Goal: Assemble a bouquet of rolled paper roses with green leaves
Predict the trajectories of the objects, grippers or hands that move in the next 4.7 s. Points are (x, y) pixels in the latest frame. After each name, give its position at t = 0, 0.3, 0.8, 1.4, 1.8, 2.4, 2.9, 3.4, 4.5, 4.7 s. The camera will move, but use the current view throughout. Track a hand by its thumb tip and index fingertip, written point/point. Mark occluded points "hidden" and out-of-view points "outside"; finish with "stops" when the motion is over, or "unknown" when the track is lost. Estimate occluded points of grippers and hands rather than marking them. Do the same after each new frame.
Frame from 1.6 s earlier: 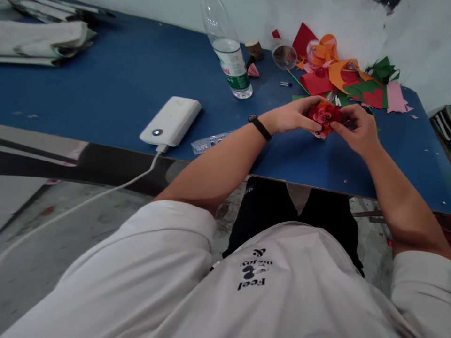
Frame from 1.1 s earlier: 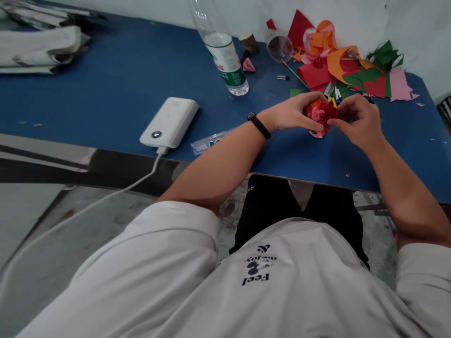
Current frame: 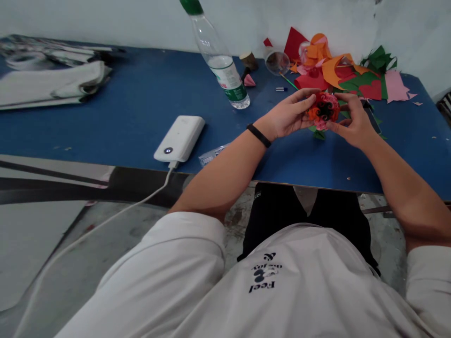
multicolored paper rose bouquet: (323, 110) (325, 106) (324, 105) (318, 116) (315, 117) (308, 104) (310, 99) (313, 103) (320, 105) (320, 103)
left hand: (316, 95)/(318, 93) (314, 105)/(319, 91) (312, 116)/(319, 93) (302, 105)/(323, 104) (312, 100)/(323, 106) (307, 118)/(312, 83) (310, 121)/(314, 82) (309, 122)/(311, 76) (318, 127)/(316, 97) (317, 125)/(315, 91)
right hand: (323, 129)/(330, 97) (329, 123)/(328, 97) (325, 129)/(329, 91) (316, 142)/(321, 100) (312, 144)/(318, 105) (326, 125)/(326, 108) (319, 144)/(319, 134) (322, 141)/(325, 141) (329, 115)/(330, 109) (329, 114)/(333, 109)

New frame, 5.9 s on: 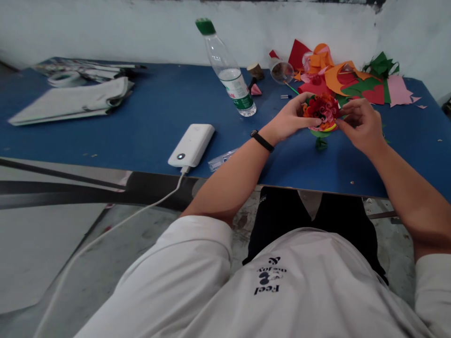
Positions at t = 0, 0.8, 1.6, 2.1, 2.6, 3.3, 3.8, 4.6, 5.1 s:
multicolored paper rose bouquet: (322, 111) (320, 123) (321, 125) (324, 124) (323, 132) (324, 131) (326, 134) (323, 140) (323, 138)
left hand: (320, 125)/(320, 103) (328, 118)/(323, 113) (330, 119)/(330, 114) (331, 118)/(322, 115) (326, 123)/(322, 119) (326, 121)/(321, 117) (327, 127)/(322, 125) (329, 134)/(321, 134) (329, 126)/(320, 135)
right hand: (331, 120)/(339, 110) (332, 125)/(329, 125) (332, 122)/(330, 125) (331, 114)/(334, 103) (327, 126)/(330, 119) (329, 120)/(329, 121) (327, 124)/(324, 122) (320, 137)/(326, 129) (321, 129)/(322, 132)

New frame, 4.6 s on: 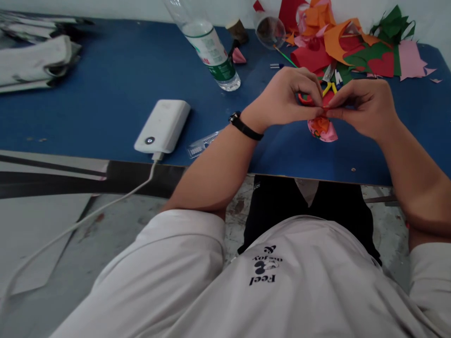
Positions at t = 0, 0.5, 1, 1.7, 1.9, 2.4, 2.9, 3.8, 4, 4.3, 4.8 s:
multicolored paper rose bouquet: (321, 121) (322, 119) (320, 121) (328, 102) (326, 101) (324, 101) (324, 103) (323, 106) (322, 105) (319, 99) (317, 94)
left hand: (329, 113)/(319, 113) (329, 102)/(318, 115) (327, 116)/(314, 116) (336, 81)/(329, 85) (332, 75)/(332, 87) (334, 88)/(329, 86) (333, 95)/(328, 88) (332, 94)/(328, 89) (325, 83)/(331, 87) (319, 81)/(328, 80) (319, 63)/(320, 79)
right hand: (318, 117)/(325, 107) (320, 107)/(320, 111) (315, 116)/(321, 113) (337, 90)/(333, 85) (338, 95)/(334, 88) (337, 95)/(325, 93) (332, 97)/(325, 102) (325, 104)/(327, 100) (329, 104)/(323, 100) (319, 128)/(321, 91) (326, 106)/(325, 97)

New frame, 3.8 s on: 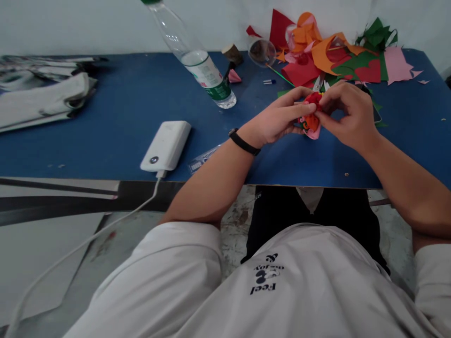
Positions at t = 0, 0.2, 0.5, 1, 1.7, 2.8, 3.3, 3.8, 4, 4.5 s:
multicolored paper rose bouquet: (311, 115) (310, 115) (307, 110) (305, 104) (313, 94) (317, 93) (320, 87) (323, 93) (321, 107) (306, 95)
left hand: (318, 103)/(316, 99) (311, 94)/(318, 97) (306, 92)/(315, 90) (304, 77)/(307, 91) (306, 87)/(306, 83) (296, 74)/(308, 76) (299, 83)/(306, 78) (302, 85)/(314, 90) (310, 85)/(306, 107) (308, 90)/(312, 94)
right hand: (311, 114)/(315, 109) (313, 115)/(310, 110) (306, 137)/(307, 102) (313, 115)/(313, 107) (318, 108)/(324, 91) (316, 119)/(318, 72) (325, 108)/(317, 78) (335, 69)/(323, 104) (337, 64)/(317, 116) (328, 76)/(320, 115)

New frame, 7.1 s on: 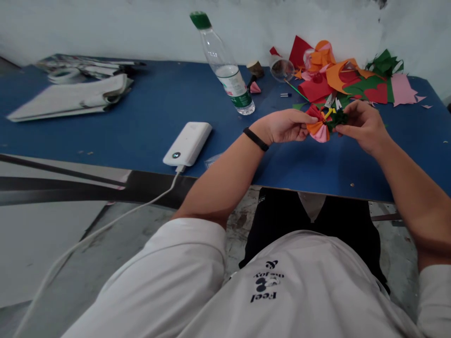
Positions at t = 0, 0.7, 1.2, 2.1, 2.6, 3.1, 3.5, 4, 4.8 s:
multicolored paper rose bouquet: (318, 124) (320, 113) (323, 109) (324, 113) (325, 116) (324, 122) (328, 121) (325, 114) (323, 111)
small green folded paper piece: (338, 117) (339, 118) (335, 123) (329, 130) (323, 135) (323, 141) (324, 143) (321, 162) (321, 162)
left hand: (319, 119)/(315, 124) (323, 123)/(323, 103) (325, 130)/(318, 100) (323, 117)/(318, 102) (328, 124)/(321, 106) (327, 130)/(325, 113) (325, 133)/(327, 111) (321, 130)/(325, 102) (321, 131)/(320, 102)
right hand: (328, 129)/(344, 117) (330, 131)/(344, 118) (327, 138)/(340, 123) (332, 134)/(331, 130) (322, 132)/(329, 129) (317, 139)/(327, 126) (318, 143)/(329, 134) (322, 132)/(334, 119) (330, 120)/(338, 115)

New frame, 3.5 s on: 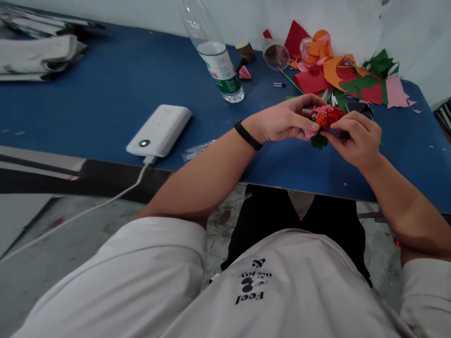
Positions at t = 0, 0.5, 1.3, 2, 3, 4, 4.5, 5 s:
multicolored paper rose bouquet: (325, 118) (322, 110) (320, 108) (319, 113) (320, 118) (313, 111) (311, 110) (311, 106)
small green folded paper piece: (319, 141) (314, 161) (314, 161) (314, 161) (314, 161) (323, 158) (330, 151) (324, 148)
left hand: (322, 131)/(324, 107) (317, 127)/(323, 97) (317, 128)/(318, 98) (320, 117)/(321, 97) (327, 127)/(324, 101) (318, 110)/(316, 94) (315, 114)/(314, 93) (316, 118)/(316, 89)
right hand: (314, 140)/(325, 132) (318, 129)/(331, 116) (326, 117)/(335, 113) (321, 126)/(333, 124) (327, 126)/(322, 125) (316, 155)/(319, 153) (332, 157)/(320, 155) (314, 157)/(316, 151)

